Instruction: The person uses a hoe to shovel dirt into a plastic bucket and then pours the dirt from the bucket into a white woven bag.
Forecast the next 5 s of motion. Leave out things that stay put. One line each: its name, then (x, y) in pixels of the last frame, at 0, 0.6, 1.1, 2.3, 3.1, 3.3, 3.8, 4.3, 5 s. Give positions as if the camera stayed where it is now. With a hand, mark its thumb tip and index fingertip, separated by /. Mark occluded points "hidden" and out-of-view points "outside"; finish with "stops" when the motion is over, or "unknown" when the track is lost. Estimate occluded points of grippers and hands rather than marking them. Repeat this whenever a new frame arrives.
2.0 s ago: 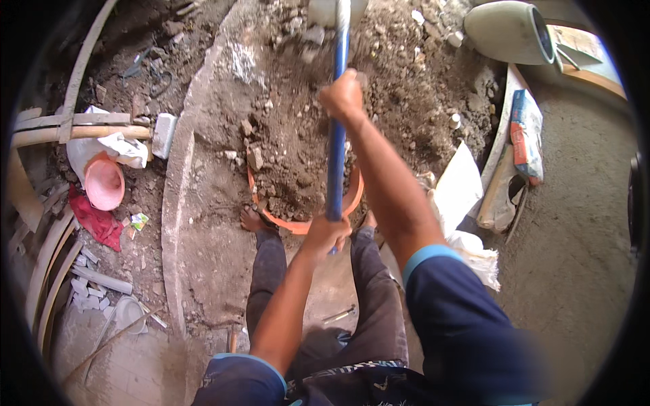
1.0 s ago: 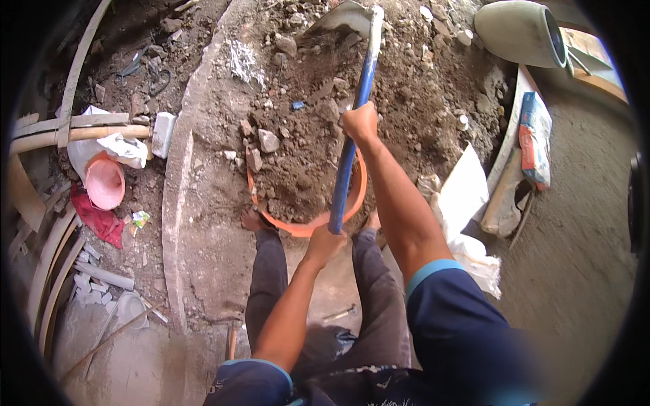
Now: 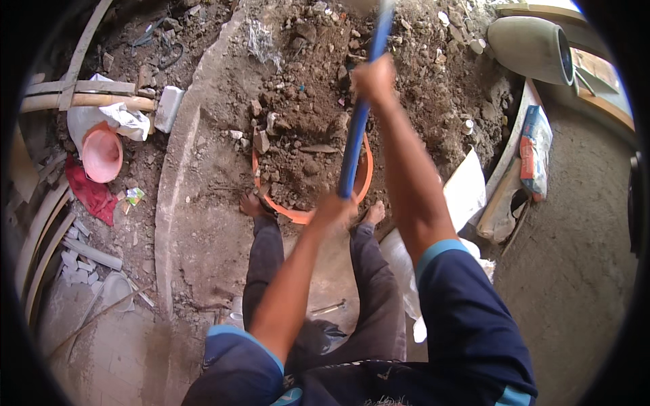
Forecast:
hoe with blue handle: (374, 56) (325, 192) (378, 38) (326, 176) (324, 172) (306, 111) outside outside outside
filled white woven sack: (400, 269) (400, 269) (400, 269) (400, 269) (400, 269) (400, 269) (439, 287) (448, 307) (439, 333)
left hand: (350, 204)/(349, 204) (342, 347)/(340, 346) (355, 167)/(352, 168) (319, 353)/(314, 350) (279, 347)/(276, 341) (300, 289)/(292, 277) outside (370, 225)/(356, 199) (236, 327)/(236, 322)
right hand: (359, 70)/(371, 66) (321, 241)/(330, 231) (369, 34)/(376, 32) (312, 220)/(324, 210) (303, 237)/(320, 224) (338, 207)/(350, 188) (414, 306)/(415, 302) (433, 308)/(435, 302) (432, 309)/(431, 306)

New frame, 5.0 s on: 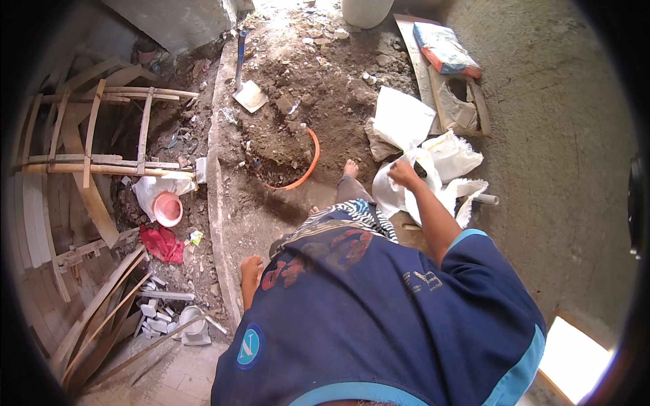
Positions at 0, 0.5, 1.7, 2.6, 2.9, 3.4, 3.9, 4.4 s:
left hand: (258, 260)/(259, 259) (259, 244)/(258, 242) (321, 282)/(319, 284) (310, 240)/(301, 242) (304, 231)/(292, 234) (304, 228)/(287, 232) (297, 232)/(277, 237) (326, 248)/(319, 249)
right hand: (389, 176)/(392, 177) (399, 238)/(402, 240) (434, 208)/(434, 205) (412, 223)/(416, 227) (415, 200)/(417, 201) (429, 227)/(429, 231) (425, 207)/(425, 207) (433, 214)/(432, 216)

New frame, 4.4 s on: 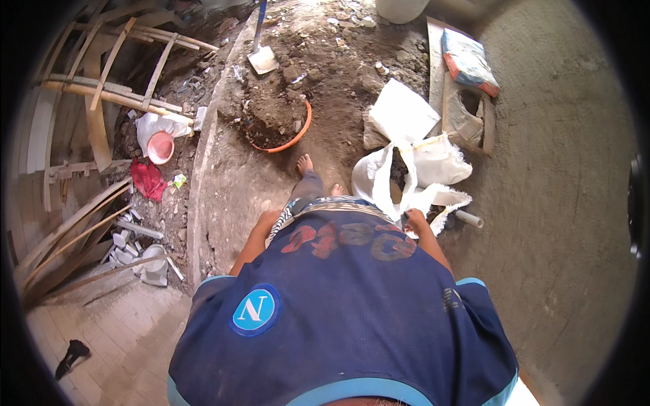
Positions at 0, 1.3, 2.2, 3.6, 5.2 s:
left hand: (285, 213)/(280, 213) (268, 193)/(245, 182) (279, 210)/(274, 210) (290, 212)/(286, 220) (262, 132)/(259, 138)
right hand: (403, 215)/(403, 217) (393, 204)/(391, 207) (394, 217)/(395, 219) (408, 207)/(409, 207) (379, 196)/(380, 200)

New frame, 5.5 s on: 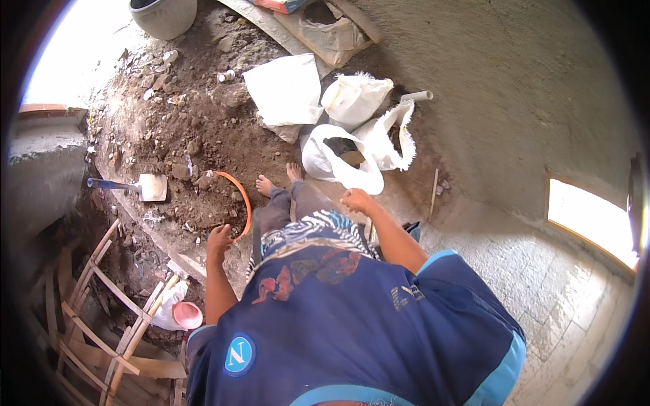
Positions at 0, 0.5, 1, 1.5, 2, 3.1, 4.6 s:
flat white woven bag: (284, 89) (284, 89) (279, 90) (253, 145) (248, 193) (278, 212) (205, 135)
left hand: (228, 225)/(227, 226) (285, 234)/(260, 230) (283, 230)/(264, 230) (246, 152)/(235, 149) (253, 205)/(248, 202) (280, 242)/(274, 239) (207, 163)/(201, 165)
right hand: (342, 202)/(345, 200) (297, 141)/(301, 133) (293, 106)/(294, 104) (259, 133)/(267, 126) (288, 164)/(286, 161) (278, 166)/(285, 166) (236, 117)/(239, 112)

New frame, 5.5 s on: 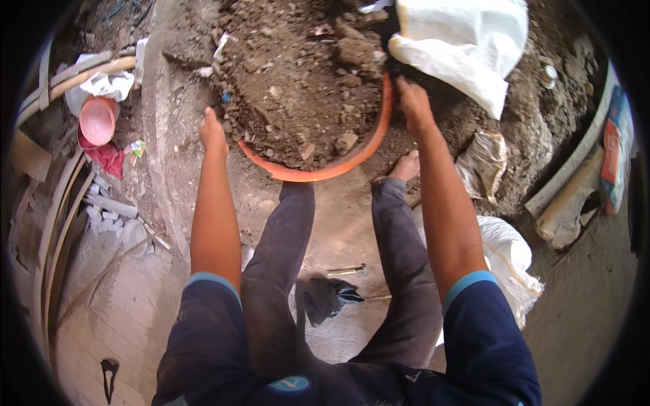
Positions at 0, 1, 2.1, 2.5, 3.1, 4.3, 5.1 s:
orange plastic scoop bucket: (308, 112) (299, 114) (307, 114) (309, 128) (405, 162) (416, 130) (413, 138)
flat white woven bag: (462, 43) (462, 43) (462, 43) (462, 43) (462, 43) (490, 51) (453, 54)
left hand: (208, 108)/(214, 114) (220, 114)/(224, 116) (221, 100)/(244, 101) (230, 146)/(243, 144) (336, 124)/(332, 135) (376, 76)/(362, 98) (374, 73)/(362, 94)
right hand: (399, 77)/(394, 80) (398, 61)/(399, 70) (392, 59)/(382, 77) (385, 111)/(379, 119) (456, 187)/(441, 178) (447, 27)/(450, 30) (422, 92)/(423, 84)

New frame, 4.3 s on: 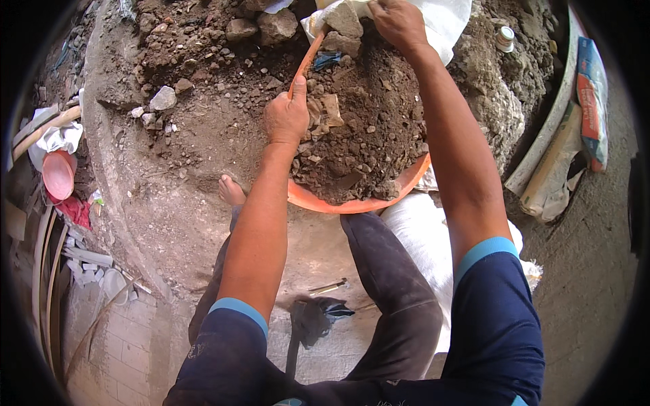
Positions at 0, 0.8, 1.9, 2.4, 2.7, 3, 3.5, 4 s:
orange plastic scoop bucket: (357, 130) (355, 139) (364, 136) (358, 131) (358, 132) (359, 136) (373, 152) (354, 136)
flat white woven bag: (432, 20) (386, 32) (359, 1) outside outside outside (401, 28) (382, 32)
left hand: (302, 78)/(295, 106) (300, 75)/(295, 102) (421, 63)/(418, 36) (431, 47)/(419, 36) (431, 29)/(413, 21) (439, 38)/(421, 33) (433, 113)/(423, 106) (394, 69)/(391, 46)
right hand: (377, 4)/(382, 8) (358, 83)/(358, 74) (441, 83)/(428, 88) (433, 81)/(424, 85) (432, 85)/(423, 80) (424, 93)/(419, 84) (433, 109)/(427, 95) (435, 98)/(431, 97)

